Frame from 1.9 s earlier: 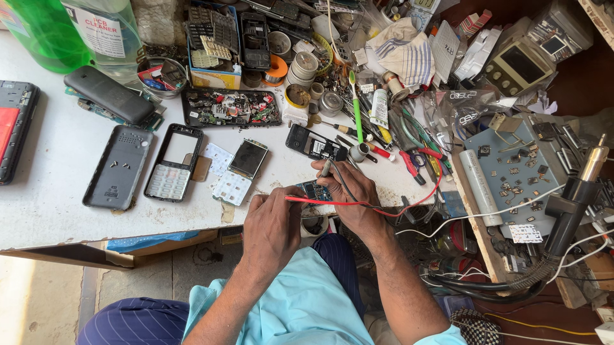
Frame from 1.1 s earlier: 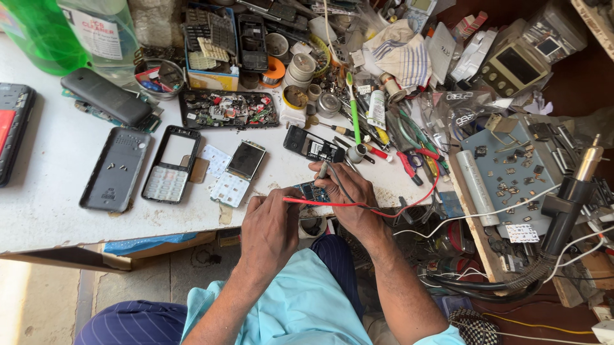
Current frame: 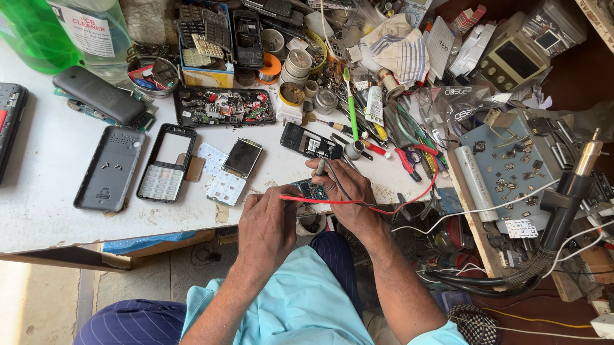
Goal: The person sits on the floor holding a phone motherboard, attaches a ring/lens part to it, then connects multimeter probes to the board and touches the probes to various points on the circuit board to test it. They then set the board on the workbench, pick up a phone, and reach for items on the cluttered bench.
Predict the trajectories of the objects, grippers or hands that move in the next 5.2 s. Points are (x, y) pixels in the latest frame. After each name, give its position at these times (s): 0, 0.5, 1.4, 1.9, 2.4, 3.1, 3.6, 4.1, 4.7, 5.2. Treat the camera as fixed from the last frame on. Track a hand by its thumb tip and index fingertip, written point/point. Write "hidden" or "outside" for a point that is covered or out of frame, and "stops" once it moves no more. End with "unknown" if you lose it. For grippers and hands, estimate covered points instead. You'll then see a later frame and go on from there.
gray multimeter probe with black lead: (320, 168) (331, 163) (347, 180) stops
right hand: (316, 176)/(315, 166) (320, 173)/(322, 163) (329, 186)/(331, 180) stops

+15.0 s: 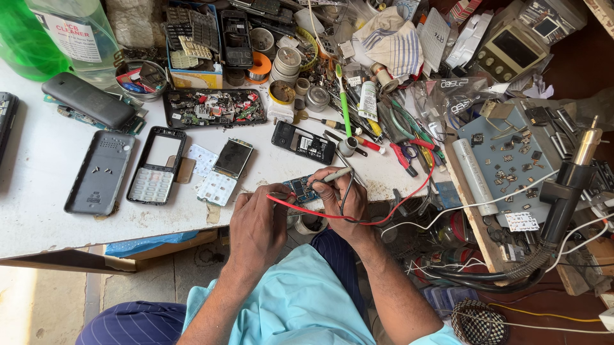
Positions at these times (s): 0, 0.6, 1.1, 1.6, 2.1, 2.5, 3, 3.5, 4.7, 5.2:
red multimeter probe with red lead: (278, 196) (279, 195) (279, 196) (278, 195) (279, 195) (280, 196) (279, 196) (279, 196) (284, 223) (281, 209)
gray multimeter probe with black lead: (334, 175) (335, 175) (335, 176) (335, 175) (334, 176) (334, 176) (335, 176) (335, 176) (363, 202) (354, 188)
left hand: (282, 206)/(285, 195) (283, 204)/(285, 194) (282, 206)/(286, 195) (283, 205)/(286, 194) (283, 206)/(286, 195) (283, 205)/(285, 193) (283, 207)/(286, 194) (283, 205)/(286, 195) (293, 217)/(293, 211) (291, 209)/(292, 198)
right hand: (315, 183)/(317, 180) (315, 183)/(317, 179) (315, 183)/(317, 180) (316, 182)/(318, 178) (317, 182)/(317, 179) (317, 182)/(319, 178) (317, 184)/(320, 178) (316, 184)/(319, 180) (338, 199)/(345, 191) (332, 193)/(335, 186)

